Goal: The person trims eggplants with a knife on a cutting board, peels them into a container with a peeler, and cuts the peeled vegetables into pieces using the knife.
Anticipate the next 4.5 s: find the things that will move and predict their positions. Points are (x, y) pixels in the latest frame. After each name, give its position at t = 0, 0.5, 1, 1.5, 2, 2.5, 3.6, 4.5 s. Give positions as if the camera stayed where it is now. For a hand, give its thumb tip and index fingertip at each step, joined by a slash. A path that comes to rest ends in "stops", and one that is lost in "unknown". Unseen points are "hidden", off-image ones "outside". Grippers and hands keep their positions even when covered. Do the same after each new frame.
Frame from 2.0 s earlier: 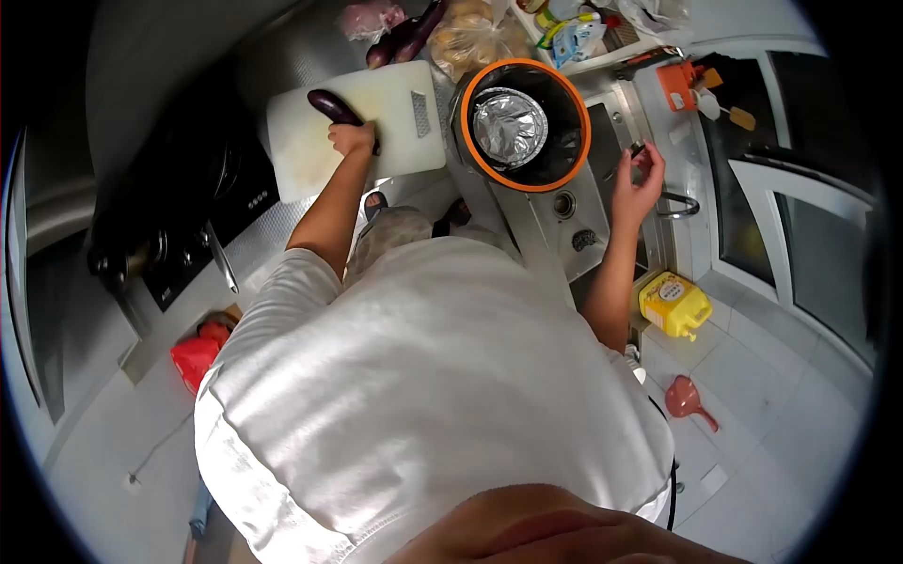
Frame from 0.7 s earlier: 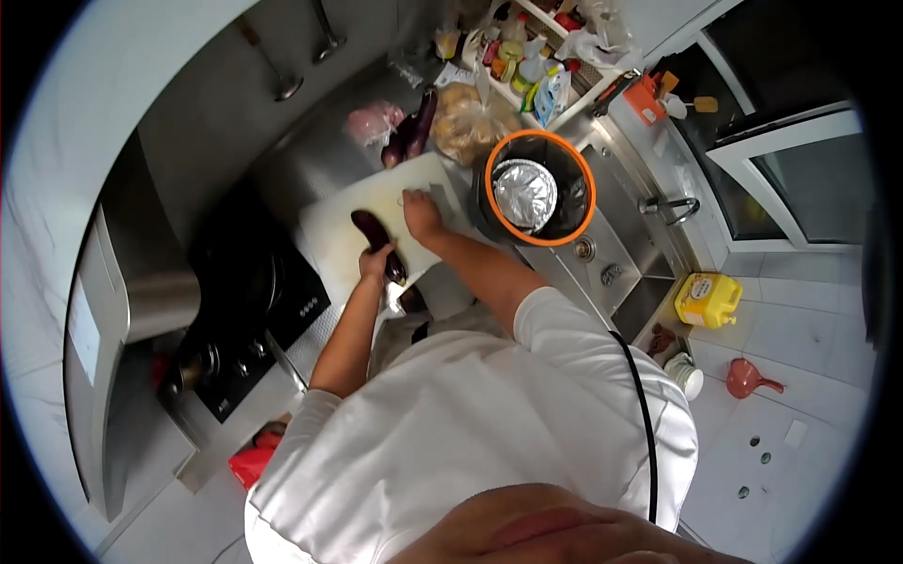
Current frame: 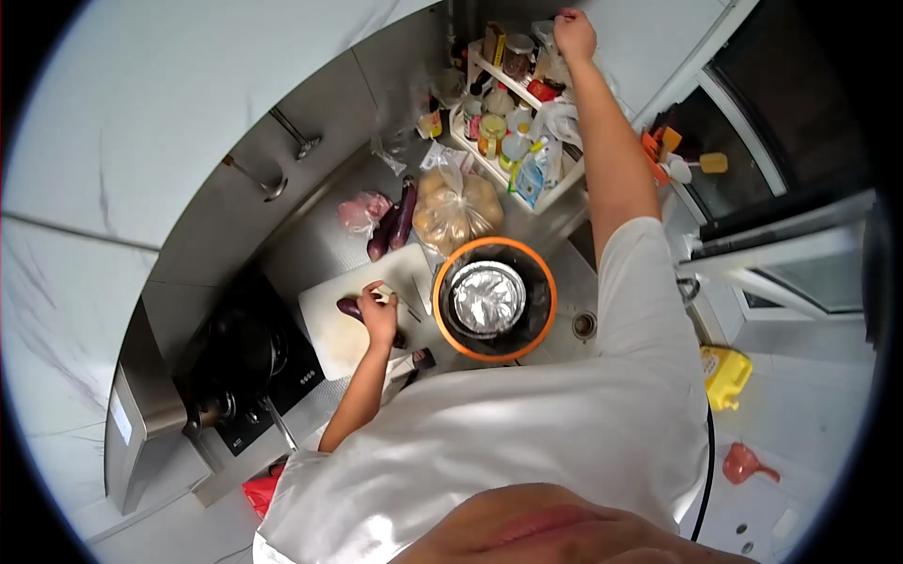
dark purple eggplant: (364, 316) (364, 316) (364, 316) (364, 316) (364, 316) (373, 320) (353, 332) (353, 331)
black-handled kitchen knife: hidden hidden outside (532, 166) (371, 392) (407, 348) (362, 341) (366, 322)
left hand: (393, 296)/(378, 284) (432, 257)/(433, 245) (422, 279)/(423, 267) (400, 298)/(376, 273) (366, 380)/(365, 377) (375, 333)/(379, 314) (359, 343)/(345, 329) (360, 341)/(346, 327)
right hand: (562, 15)/(564, 12) (541, 21)/(548, 28) outside (613, 193)/(621, 176) (394, 421)/(391, 402) (417, 392)/(425, 369) (376, 372)/(380, 353) (375, 350)/(382, 337)

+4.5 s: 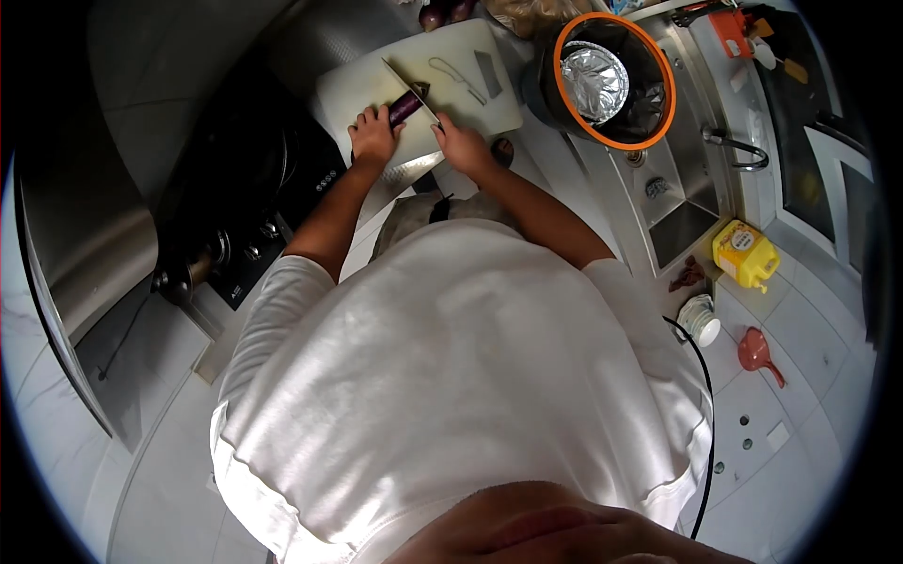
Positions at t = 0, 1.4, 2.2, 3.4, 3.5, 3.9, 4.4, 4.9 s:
curved purple eggplant: (435, 13) outside (395, 46) (399, 69) (396, 70) (385, 77) stops
long slender eggplant: (461, 8) (461, 8) (461, 8) (461, 8) (461, 8) (461, 8) (461, 8) outside
black-handled kitchen knife: (419, 97) (480, 102) (480, 85) (437, 84) (434, 78) (469, 78) (493, 119) (494, 101)
dark eggplant stem end: hidden hidden hidden hidden (419, 49) (423, 57) (584, 35) hidden
left hand: (403, 125)/(384, 110) outside (389, 71)/(371, 48) (398, 84)/(393, 62) (397, 83)/(392, 63) (425, 66)/(420, 37) (591, 44)/(593, 7) (461, 3)/outside
right hand: (432, 131)/(438, 118) (485, 131)/(490, 116) (490, 123)/(496, 106) (440, 106)/(448, 93) (437, 98)/(445, 86) (474, 118)/(483, 100) (487, 134)/(496, 121) (502, 140)/(510, 122)

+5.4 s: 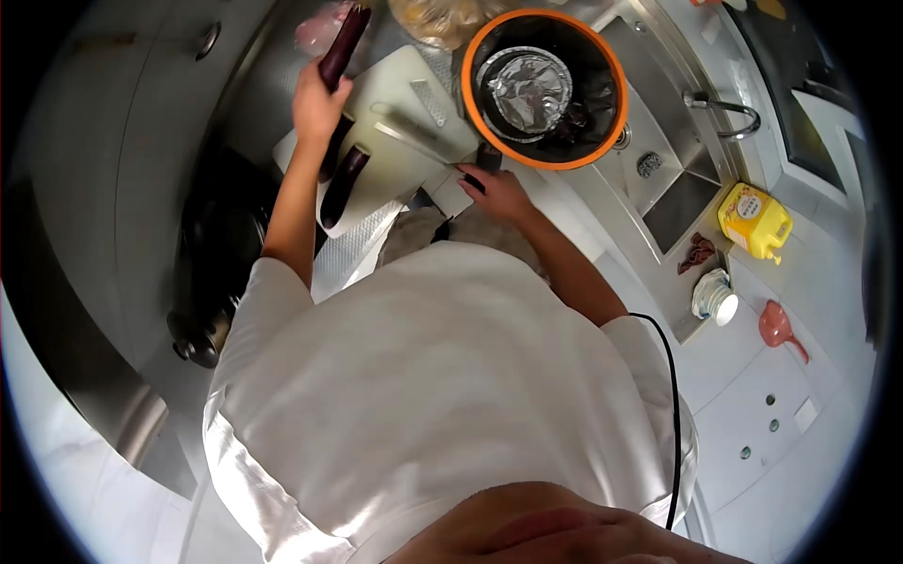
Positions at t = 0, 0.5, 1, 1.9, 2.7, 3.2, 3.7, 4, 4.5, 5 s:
long slender eggplant: (340, 51) (349, 234) (361, 192) (363, 192) (346, 193) (330, 204) (330, 204) (330, 204) (336, 194) (351, 182)
black-handled kitchen knife: (427, 149) (372, 190) (383, 170) (388, 185) (387, 179) (399, 87) (429, 103) (432, 106) stops
metal vegetable peeler: (399, 117) (399, 117) (399, 117) (399, 117) (399, 117) (399, 117) (399, 117) (399, 117) (383, 112) (400, 188)
greenish eggplant stem end: hidden hidden hidden (357, 176) (357, 176) (356, 171) (376, 154) (525, 83) hidden hidden
left hand: (346, 78)/(323, 59) (347, 266)/(330, 247) (354, 222)/(340, 203) (360, 221)/(346, 206) (349, 219)/(329, 207) (369, 175)/(352, 156) (386, 155)/(381, 134) (517, 92)/(538, 58) (342, 222)/(315, 206) (354, 219)/(348, 204)
right hand: (465, 179)/(464, 156) (399, 188)/(388, 177) (418, 194)/(415, 175) (425, 203)/(425, 189) (420, 201)/(423, 186) (421, 134)/(425, 102) (435, 123)/(434, 93) (410, 136)/(405, 112) (403, 124)/(398, 109) (393, 192)/(397, 173)

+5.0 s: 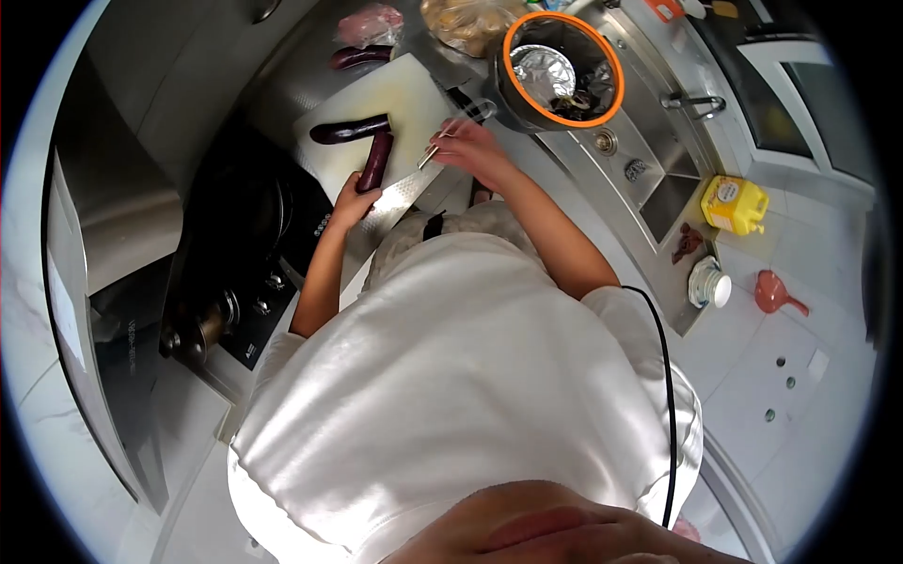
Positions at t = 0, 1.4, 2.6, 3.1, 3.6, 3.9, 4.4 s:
long slender eggplant: (374, 165) (540, 87) (535, 87) (548, 100) (546, 86) (546, 97) (550, 83)
metal vegetable peeler: (442, 142) (597, 94) (619, 81) (605, 91) (587, 105) (604, 87) (581, 106)
left hand: (380, 191)/(373, 180) (580, 121)/(558, 103) (557, 114)/(556, 109) (568, 131)/(571, 122) (567, 115)/(564, 109) (562, 130)/(561, 120) (567, 114)/(562, 111)
right hand: (439, 140)/(441, 128) (604, 127)/(603, 102) (624, 95)/(629, 94) (607, 93)/(608, 91) (600, 121)/(600, 111) (604, 94)/(605, 91) (593, 119)/(595, 108)

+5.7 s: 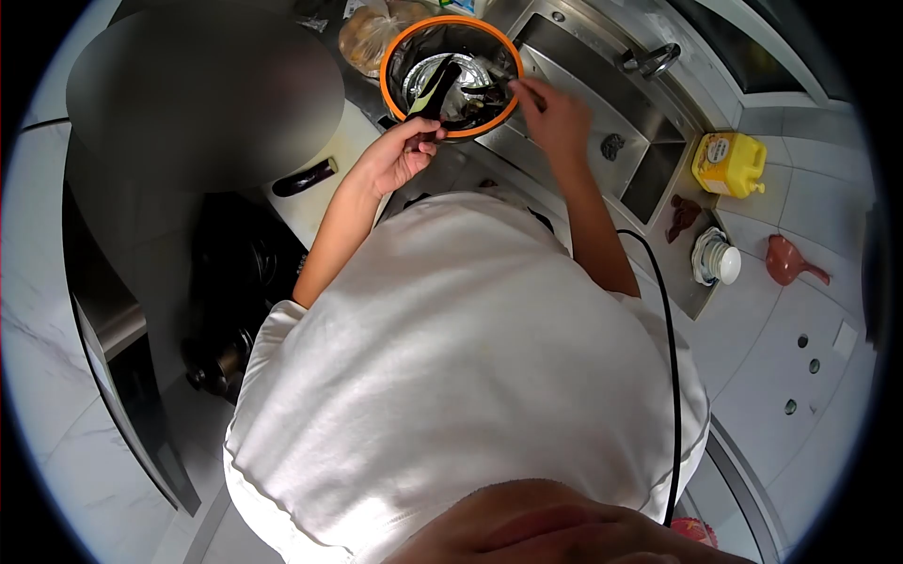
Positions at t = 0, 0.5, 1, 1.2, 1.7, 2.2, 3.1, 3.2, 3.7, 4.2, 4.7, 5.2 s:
metal vegetable peeler: (506, 78) (493, 76) (521, 71) (459, 103) (506, 69) (461, 96) (490, 83) (503, 73) (456, 110) (511, 73) (461, 98) (480, 88)
left hand: (433, 121)/(440, 121) (438, 123)/(450, 133) (427, 122)/(435, 129) (433, 126)/(441, 125) (427, 127)/(438, 133) (434, 131)/(447, 129) (425, 130)/(440, 134) (421, 124)/(441, 130) (431, 128)/(441, 124) (436, 133)/(443, 135) (440, 140)/(444, 133) (436, 140)/(439, 135)
right hand: (515, 86)/(524, 82) (497, 82)/(508, 80) (525, 81)/(535, 78) (482, 111)/(485, 102) (510, 76)/(521, 73) (475, 106)/(480, 100) (491, 93)/(496, 88) (508, 83)/(519, 80) (472, 121)/(476, 110) (515, 82)/(525, 80) (472, 112)/(478, 104) (494, 101)/(497, 97)

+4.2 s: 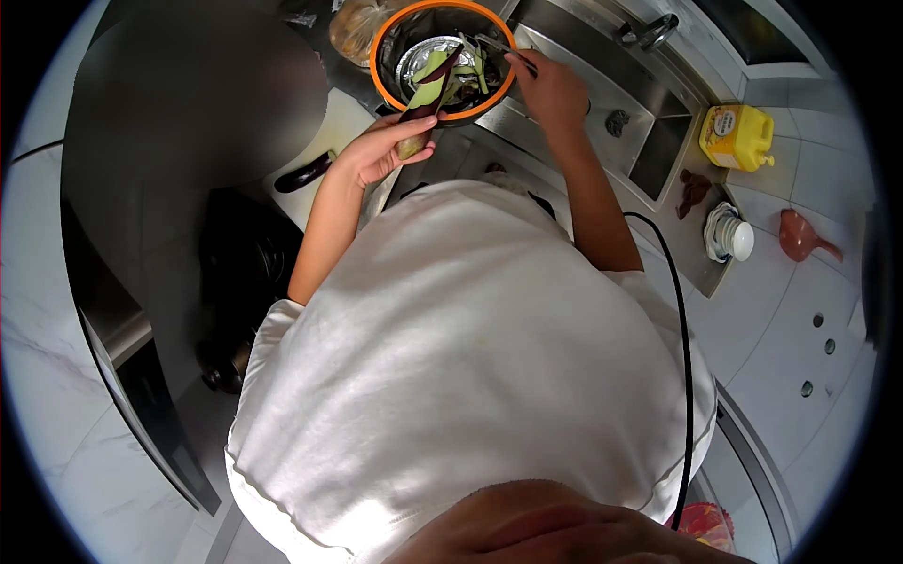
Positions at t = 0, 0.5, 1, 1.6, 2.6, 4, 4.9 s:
long slender eggplant: (427, 96) (430, 95) (426, 97) (422, 96) (414, 81) (402, 121) (405, 114)
metal vegetable peeler: (502, 51) (452, 79) (470, 67) (460, 72) (485, 49) (484, 57) (424, 88)
left hand: (429, 117)/(437, 119) (433, 124)/(438, 117) (430, 124)/(433, 118) (419, 133)/(423, 116) (404, 116)/(390, 88) (429, 116)/(416, 85) (421, 105)/(417, 87)
right hand: (507, 60)/(518, 57) (465, 93)/(471, 84) (485, 79)/(489, 76) (473, 80)/(478, 75) (490, 71)/(496, 60) (491, 70)/(504, 70) (440, 99)/(446, 85)

